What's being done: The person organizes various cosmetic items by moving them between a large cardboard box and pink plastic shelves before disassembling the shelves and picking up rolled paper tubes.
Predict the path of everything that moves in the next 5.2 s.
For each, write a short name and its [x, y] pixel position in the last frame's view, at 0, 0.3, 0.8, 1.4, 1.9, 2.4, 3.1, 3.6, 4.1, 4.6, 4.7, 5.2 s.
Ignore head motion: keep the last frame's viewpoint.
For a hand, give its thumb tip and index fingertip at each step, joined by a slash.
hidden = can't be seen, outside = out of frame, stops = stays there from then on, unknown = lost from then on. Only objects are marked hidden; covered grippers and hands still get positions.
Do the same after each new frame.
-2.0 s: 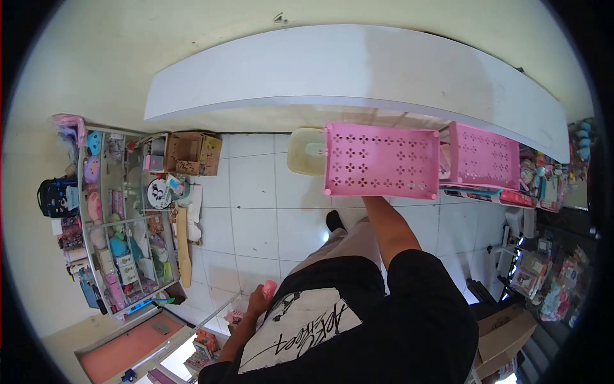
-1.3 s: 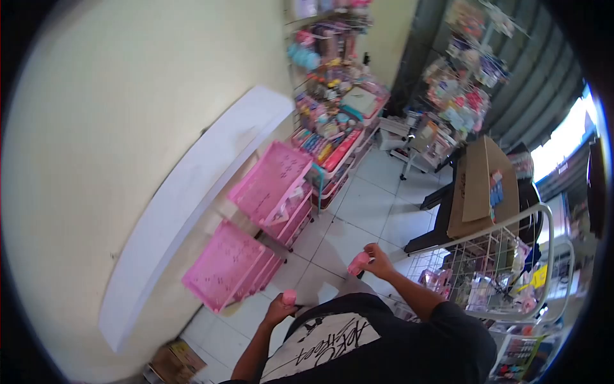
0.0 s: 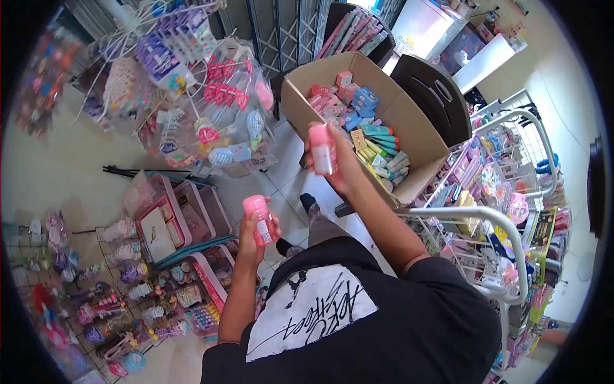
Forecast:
pink bottle with white label: [259, 220] [259, 190] [277, 146] [319, 89] [335, 87] hidden hidden hidden hidden hidden hidden hidden
pink bottle with white label: [322, 149] [341, 116] [336, 95] [335, 90] stops
pink box with bunny picture: hidden hidden hidden hidden hidden hidden [247, 343] [285, 351] [322, 355] [328, 370] [337, 375] [339, 380]
left hand: [252, 211]/[267, 199] [252, 174]/[265, 168] [275, 128]/[280, 128] [331, 89]/[320, 75] [335, 134]/[329, 123] [293, 275]/[285, 278] [382, 312]/[382, 300] [359, 339]/[358, 326] [316, 376]/[314, 372] [326, 383]/[325, 383] outside outside
right hand: [335, 123]/[313, 134] [345, 99]/[339, 105] [336, 101]/[340, 95] [328, 93]/[319, 92] [333, 83]/[330, 92] [265, 199]/[256, 190] [290, 292]/[290, 284] [271, 352]/[262, 352] [269, 363]/[263, 364] stops

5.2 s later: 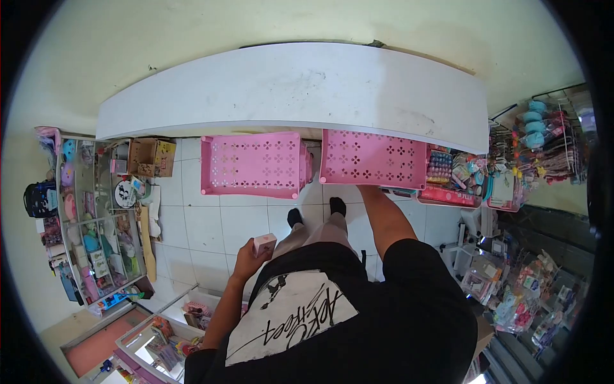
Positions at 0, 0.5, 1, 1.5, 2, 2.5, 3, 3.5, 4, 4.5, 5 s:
pink box with bunny picture: [265, 244] [279, 227] [361, 249] [431, 283] [475, 290] [483, 307] [482, 330] [466, 354] [460, 359] [465, 358] hidden
pink box with bunny picture: hidden [352, 223] [401, 297] [456, 332] [487, 342] [451, 354] [450, 354] [450, 354] [450, 354] [450, 354] hidden
left hand: [269, 252]/[261, 243] [280, 232]/[285, 224] [377, 253]/[387, 260] [458, 296]/[457, 299] [498, 299]/[489, 308] [503, 313]/[492, 320] [496, 336]/[486, 338] [476, 356]/[483, 350] [462, 351]/[465, 355] [435, 293]/[434, 281] [347, 273]/[344, 273]
right hand: [345, 177]/[349, 166] [362, 228]/[366, 219] [418, 282]/[405, 271] [463, 318]/[457, 311] [486, 336]/[486, 328] [447, 353]/[446, 351] [457, 362]/[452, 364] [469, 359]/[468, 359] [466, 360]/[465, 364] [470, 321]/[471, 314] [418, 290]/[415, 288]

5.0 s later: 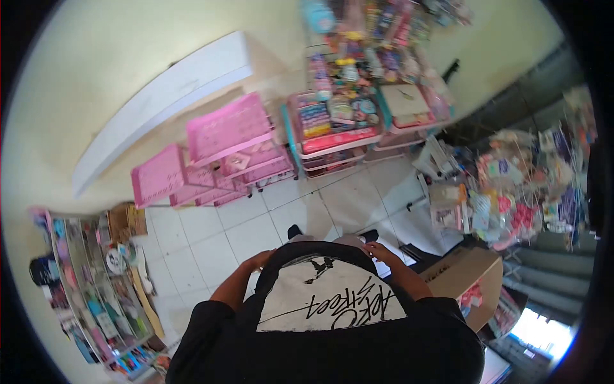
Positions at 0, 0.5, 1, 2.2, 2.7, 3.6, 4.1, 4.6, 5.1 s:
pink box with bunny picture: [238, 161] [238, 161] hidden [218, 209] [201, 228] [203, 228] [233, 206] [366, 218] [448, 235]
pink box with bunny picture: hidden hidden hidden hidden hidden hidden [281, 203] [395, 251] [473, 289]
left hand: [275, 250]/[279, 254] [259, 269]/[267, 267] [230, 267]/[238, 272] [215, 214]/[213, 209] [200, 234]/[196, 232] [202, 234]/[199, 232] [232, 211]/[235, 203] [369, 224]/[374, 207] [456, 224]/[457, 230]
right hand: [362, 244]/[364, 246] [274, 198]/[278, 193] [234, 167]/[235, 157] [215, 204]/[216, 191] [253, 154]/[257, 145] [241, 157]/[244, 148] [285, 194]/[287, 193] [411, 248]/[406, 241] [479, 299]/[481, 286]

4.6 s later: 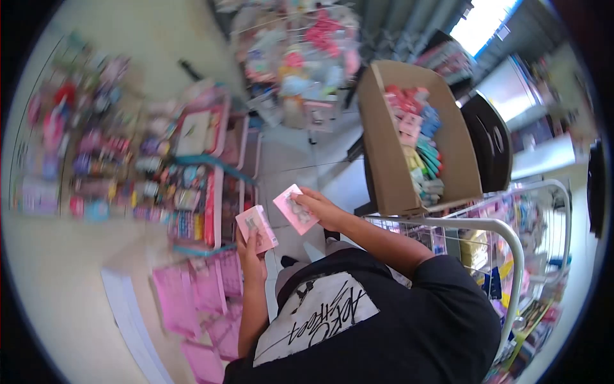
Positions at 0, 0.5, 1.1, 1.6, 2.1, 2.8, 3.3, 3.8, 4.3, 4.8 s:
pink box with bunny picture: [256, 229] [303, 143] [348, 108] [395, 96] [413, 103] [404, 109] stops
pink box with bunny picture: [296, 209] [379, 121] [407, 115] [410, 122] stops
left hand: [257, 233]/[248, 219] [292, 130]/[304, 126] [345, 88]/[352, 90] [398, 88]/[397, 81] [392, 108]/[393, 95] [392, 107]/[390, 99] [358, 138]/[353, 126] [293, 296]/[292, 300] [314, 324]/[321, 315] [298, 335]/[305, 326]
right hand: [295, 194]/[290, 195] [397, 107]/[384, 102] [419, 105]/[421, 111] [415, 84]/[410, 82] [420, 93]/[429, 96] [405, 111]/[407, 102] [375, 79]/[375, 68] [326, 190]/[333, 187] [276, 245]/[279, 237] [208, 285]/[208, 278]

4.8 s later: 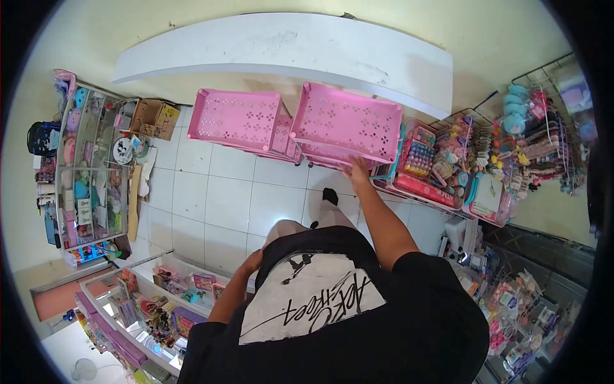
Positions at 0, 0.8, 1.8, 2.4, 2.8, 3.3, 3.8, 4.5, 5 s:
pink box with bunny picture: hidden hidden [344, 212] [413, 299] [445, 337] [429, 367] [428, 367] hidden hidden
left hand: [269, 250]/[274, 250] [232, 241]/[234, 229] [325, 219]/[331, 214] [421, 314]/[422, 312] [456, 328]/[453, 327] [459, 321]/[454, 319] [446, 324]/[442, 319] [380, 282]/[374, 271] [283, 276]/[283, 277]
right hand: [349, 157]/[354, 153] [358, 141]/[357, 142] [341, 226]/[345, 219] [419, 328]/[428, 321] [447, 355]/[453, 356] [431, 361]/[433, 363] [435, 368]/[435, 370] [400, 301]/[401, 300] [376, 291]/[378, 289]

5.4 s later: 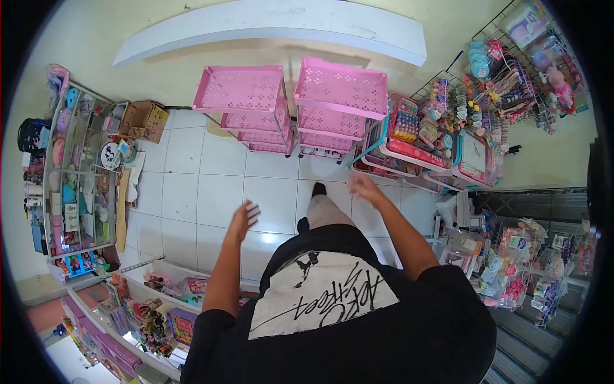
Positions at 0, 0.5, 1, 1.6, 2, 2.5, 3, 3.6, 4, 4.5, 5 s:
pink plastic tiered rack: [239, 89] [240, 88] [255, 90] [259, 90] [261, 94] [258, 97] [258, 97] [257, 98] [256, 99] [255, 100] [251, 94]
pink plastic tiered rack: [342, 87] [343, 88] [348, 113] [350, 106] [348, 111] [347, 110] [347, 110] [345, 109] [344, 108] [344, 109] [337, 99]
left hand: [247, 202]/[252, 202] [225, 105]/[232, 112] [249, 105]/[256, 105] [255, 106]/[263, 106] [254, 110]/[262, 112] [258, 119]/[266, 128] [268, 116]/[275, 89] unknown
right hand: [351, 183]/[351, 177] [343, 100]/[342, 103] [350, 128]/[350, 129] [349, 121]/[351, 123] [349, 127]/[352, 127] [344, 132]/[342, 139] [335, 122]/[349, 95] unknown

